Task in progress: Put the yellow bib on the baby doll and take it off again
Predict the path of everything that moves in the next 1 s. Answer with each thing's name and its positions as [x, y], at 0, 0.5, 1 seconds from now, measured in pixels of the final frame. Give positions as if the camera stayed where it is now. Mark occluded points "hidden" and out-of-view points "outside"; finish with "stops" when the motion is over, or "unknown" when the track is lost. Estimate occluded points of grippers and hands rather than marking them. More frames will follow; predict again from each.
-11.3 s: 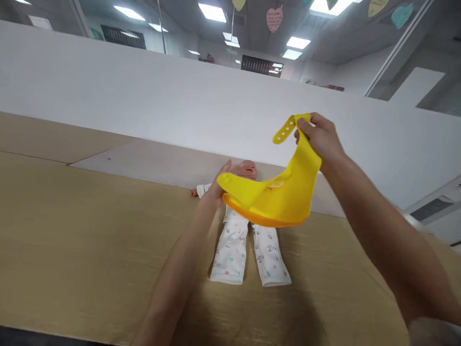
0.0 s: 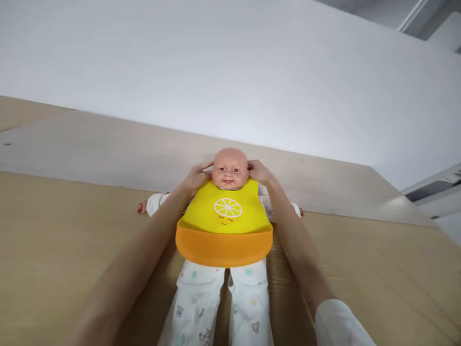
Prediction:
yellow bib with orange pocket: [225, 220] [214, 216] [211, 212]

